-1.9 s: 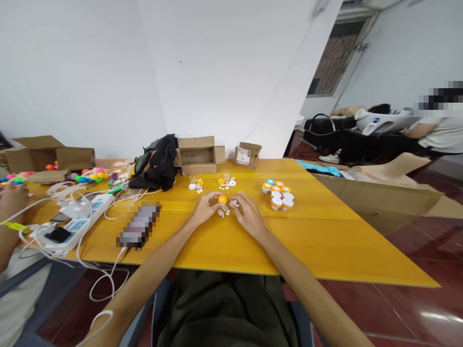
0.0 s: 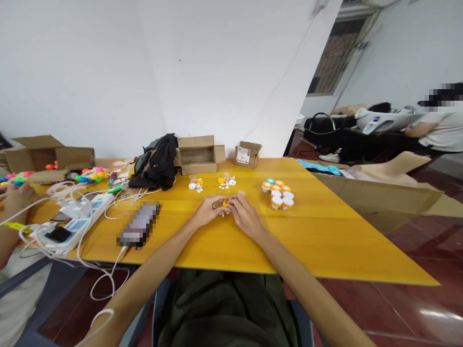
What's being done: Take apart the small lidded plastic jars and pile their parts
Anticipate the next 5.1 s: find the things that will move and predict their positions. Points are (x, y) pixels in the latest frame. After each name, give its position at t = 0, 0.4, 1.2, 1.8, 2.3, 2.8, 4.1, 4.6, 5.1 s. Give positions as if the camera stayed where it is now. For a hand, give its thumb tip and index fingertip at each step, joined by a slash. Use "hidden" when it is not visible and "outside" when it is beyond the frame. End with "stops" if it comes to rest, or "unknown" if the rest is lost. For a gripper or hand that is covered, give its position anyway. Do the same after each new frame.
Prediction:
orange plastic jar cap: (225, 204) (224, 201) (226, 200) (226, 202) (226, 202) (228, 201) (214, 201) stops
small white plastic insert: hidden hidden hidden hidden hidden (220, 200) (209, 195) (201, 188) (206, 192)
left hand: (229, 209)/(230, 201) (227, 207)/(227, 197) (228, 205)/(228, 201) (228, 206)/(226, 204) (228, 205)/(224, 204) (227, 205)/(223, 205) (207, 196)/(207, 197) (201, 190)/(200, 192) (205, 192)/(204, 195)
right hand: (231, 206)/(225, 208) (228, 207)/(222, 204) (228, 204)/(227, 205) (227, 206)/(224, 205) (227, 206)/(224, 205) (227, 205)/(224, 203) (221, 187)/(213, 187) (214, 188)/(207, 190) (231, 202)/(220, 205)

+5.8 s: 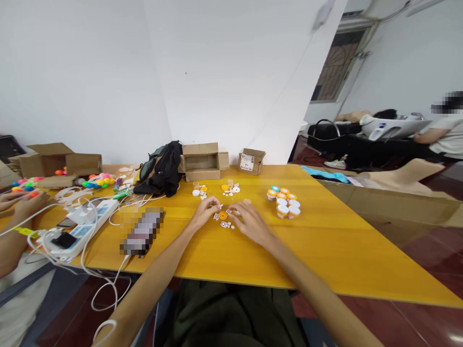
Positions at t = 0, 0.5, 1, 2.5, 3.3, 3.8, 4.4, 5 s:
left hand: (221, 207)/(219, 209) (229, 213)/(224, 215) (229, 215)/(224, 216) (226, 210)/(224, 209) (222, 209)/(223, 209) (223, 210)/(227, 211) (230, 216)/(232, 214) (246, 233)/(245, 209)
right hand: (230, 214)/(226, 214) (227, 213)/(224, 217) (226, 215)/(225, 218) (233, 217)/(228, 219) (239, 209)/(234, 212) (247, 206)/(239, 202) (236, 211)/(231, 209) (247, 200)/(242, 204)

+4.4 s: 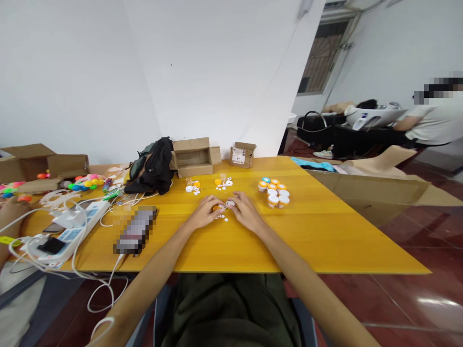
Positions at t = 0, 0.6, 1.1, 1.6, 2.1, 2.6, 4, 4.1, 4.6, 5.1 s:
clear plastic jar body: (237, 198) (237, 200) (240, 200) (236, 208) stops
left hand: (223, 210)/(225, 208) (239, 225)/(238, 202) (242, 218)/(246, 210) (239, 224)/(243, 220) (241, 228)/(244, 222) (242, 228)/(244, 221) (243, 234)/(245, 224) stops
right hand: (229, 205)/(224, 203) (239, 193)/(235, 197) (244, 190)/(239, 196) (225, 192)/(226, 185) (227, 192)/(221, 196) (227, 192)/(223, 196) (216, 181)/(216, 185) (211, 184)/(210, 189) (201, 193)/(200, 196) (198, 185)/(197, 188)

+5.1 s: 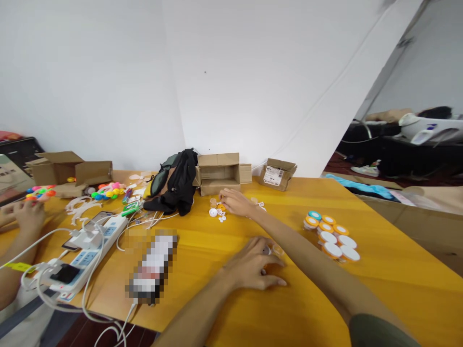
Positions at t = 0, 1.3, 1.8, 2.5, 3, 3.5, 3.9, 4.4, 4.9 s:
clear plastic jar body: (277, 252) (277, 252) (277, 252) (282, 227) (280, 211) (278, 198) (277, 198) (279, 198) (274, 191)
left hand: (288, 290)/(287, 268) (285, 287)/(285, 268) (287, 282)/(288, 264) (282, 234)/(289, 232) (280, 205)/(281, 202) (278, 198)/(283, 199) (263, 198)/(267, 190) (262, 216)/(269, 202) (263, 214)/(267, 201)
right hand: (222, 203)/(220, 207) (236, 210)/(238, 203) (229, 209)/(229, 202) (293, 198)/(278, 194) (302, 237)/(292, 243) (287, 238)/(280, 242) (282, 218)/(273, 217) (279, 208)/(273, 208) (272, 196)/(268, 198)

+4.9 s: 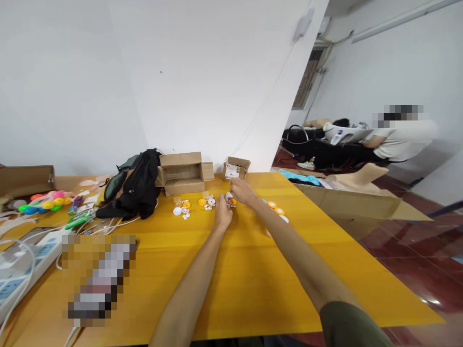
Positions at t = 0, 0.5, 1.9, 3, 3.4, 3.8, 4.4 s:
clear plastic jar body: (234, 187) (237, 188) (240, 195) stops
orange and white jar lid assembly: hidden hidden (248, 229) (232, 247) (229, 250) stops
clear plastic jar body: hidden hidden (241, 225) (230, 237) (228, 239) (227, 238) (225, 235)
left hand: (226, 209)/(229, 197) (227, 206)/(229, 195) (232, 239)/(234, 225) (226, 235)/(225, 233) (224, 234)/(223, 235) (224, 235)/(223, 235) (221, 227)/(217, 234)
right hand: (232, 192)/(230, 195) (237, 193)/(234, 196) (241, 222)/(238, 219) (223, 239)/(221, 234) (222, 241)/(220, 237) (220, 242)/(218, 238) (219, 236)/(219, 235)

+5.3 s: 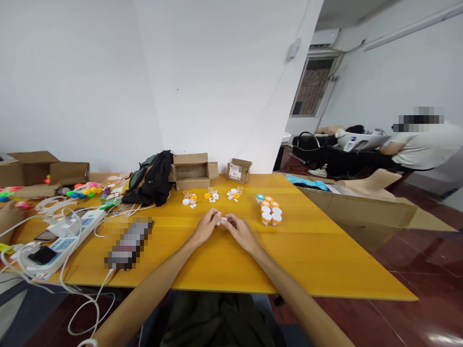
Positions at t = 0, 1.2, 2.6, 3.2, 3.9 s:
left hand: (222, 213)/(219, 220) (221, 211)/(219, 218) (223, 230)/(225, 226) (226, 232)/(225, 227) (221, 226)/(221, 219)

